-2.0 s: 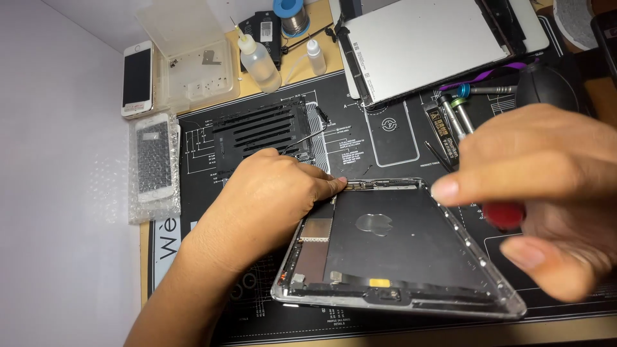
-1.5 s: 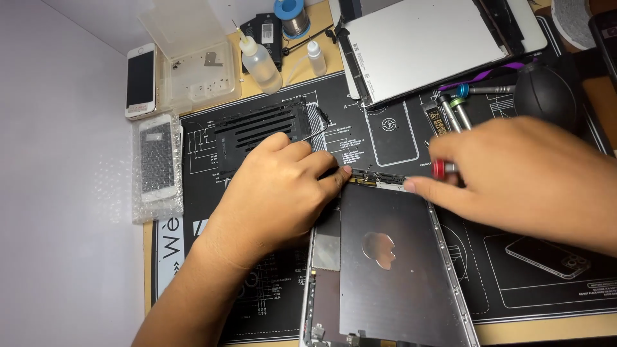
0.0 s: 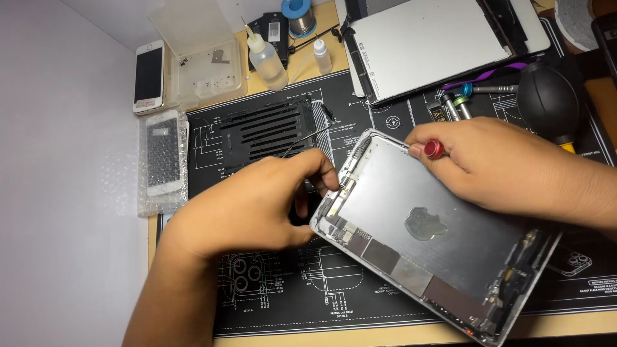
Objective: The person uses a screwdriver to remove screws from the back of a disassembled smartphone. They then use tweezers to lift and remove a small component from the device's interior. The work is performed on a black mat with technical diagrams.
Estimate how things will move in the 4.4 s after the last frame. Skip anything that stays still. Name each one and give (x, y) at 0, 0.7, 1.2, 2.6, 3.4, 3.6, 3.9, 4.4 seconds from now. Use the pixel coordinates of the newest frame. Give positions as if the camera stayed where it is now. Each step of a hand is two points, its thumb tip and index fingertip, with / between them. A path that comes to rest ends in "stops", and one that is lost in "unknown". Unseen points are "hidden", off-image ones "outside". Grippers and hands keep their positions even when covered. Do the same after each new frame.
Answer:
opened silver tablet housing with Apple logo: (434, 236) (413, 263) (378, 246) (380, 236) (379, 227) stops
silver precision screwdriver with red cap: (435, 150) (389, 200) (415, 165) (467, 131) (446, 119) (433, 128) (402, 145) (356, 196)
left hand: (307, 235)/(332, 193) (342, 193)/(343, 207) (307, 191)/(299, 204) (319, 178)/(296, 186) (309, 186)/(289, 189) (307, 185)/(298, 187) (285, 196)/(292, 188) (287, 223)/(292, 195)
right hand: (421, 151)/(423, 173) (378, 203)/(392, 207) (401, 168)/(431, 187) (451, 148)/(498, 145) (421, 113)/(417, 119) (420, 121)/(426, 127) (403, 156)/(413, 143) (361, 203)/(350, 190)

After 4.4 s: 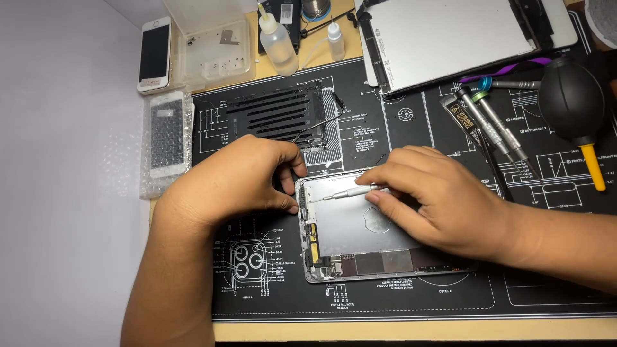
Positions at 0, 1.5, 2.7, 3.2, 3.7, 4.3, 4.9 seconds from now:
silver precision screwdriver with red cap: (366, 190) (350, 211) (350, 214) (347, 218) (347, 216) stops
right hand: (371, 197)/(360, 183) (355, 219)/(349, 209) (353, 224)/(350, 210) (372, 227)/(343, 210) (362, 225)/(339, 207) (361, 223)/(333, 207) (361, 219)/(337, 207)

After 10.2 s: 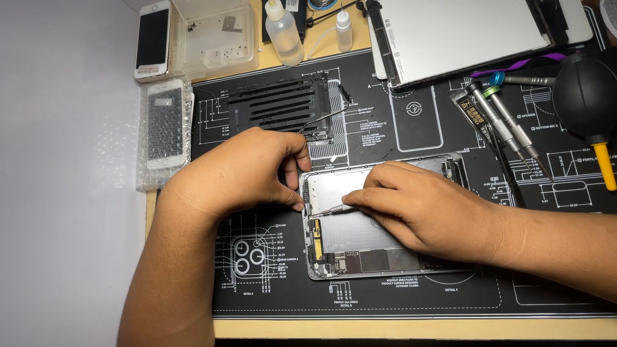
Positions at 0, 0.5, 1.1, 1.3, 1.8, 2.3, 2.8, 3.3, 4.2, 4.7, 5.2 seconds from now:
silver precision screwdriver with red cap: (353, 206) (354, 208) (354, 208) (354, 208) (357, 209) (356, 214) (354, 215) (354, 217) (351, 229) stops
left hand: (295, 210)/(303, 178) (295, 211)/(303, 178) (295, 210)/(301, 178) (295, 210)/(302, 179) (295, 212)/(302, 179) (296, 211)/(302, 178) (295, 211)/(301, 179) (292, 239)/(298, 181) stops
right hand: (368, 209)/(346, 200) (366, 213)/(347, 201) (366, 213)/(347, 202) (366, 213)/(347, 201) (367, 212)/(348, 204) (366, 218)/(348, 208) (368, 219)/(347, 208) (367, 223)/(345, 210) (382, 238)/(349, 217) (382, 245)/(344, 222) (370, 237)/(343, 218)

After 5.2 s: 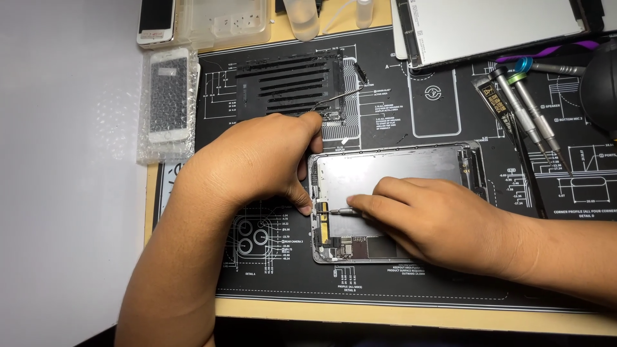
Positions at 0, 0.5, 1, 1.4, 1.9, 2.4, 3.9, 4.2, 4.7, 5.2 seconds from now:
silver precision screwdriver with red cap: (360, 212) (360, 208) (362, 207) (363, 206) (363, 205) (361, 205) (362, 206) (364, 206) (369, 202) (398, 152)
right hand: (380, 223)/(353, 202) (378, 219)/(354, 199) (374, 215)/(359, 199) (369, 212)/(360, 196) (375, 212)/(362, 198) (379, 213)/(360, 198) (371, 214)/(360, 200) (371, 211)/(366, 202) (374, 205)/(363, 195) (403, 150)/(398, 147)

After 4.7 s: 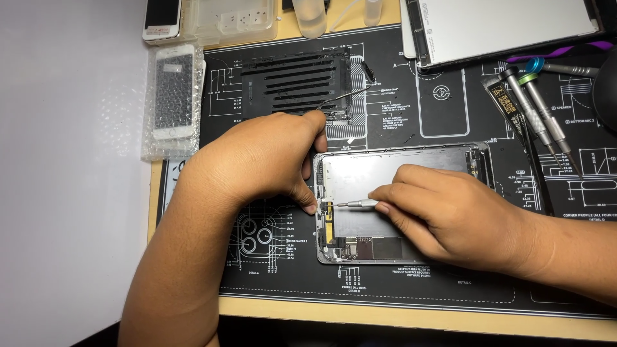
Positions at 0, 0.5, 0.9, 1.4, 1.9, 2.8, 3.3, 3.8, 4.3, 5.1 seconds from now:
silver precision screwdriver with red cap: (377, 203) (407, 154) (419, 136) (425, 137) (417, 146) (436, 123) (431, 125) (430, 126) (429, 129) hidden
right hand: (381, 207)/(370, 196) (412, 151)/(407, 149) (432, 126)/(431, 129) (440, 124)/(456, 145) (427, 175)/(401, 131) (480, 161)/(441, 112) (468, 161)/(431, 116) (445, 155)/(425, 110) (442, 161)/(418, 110) (445, 163)/(421, 109)

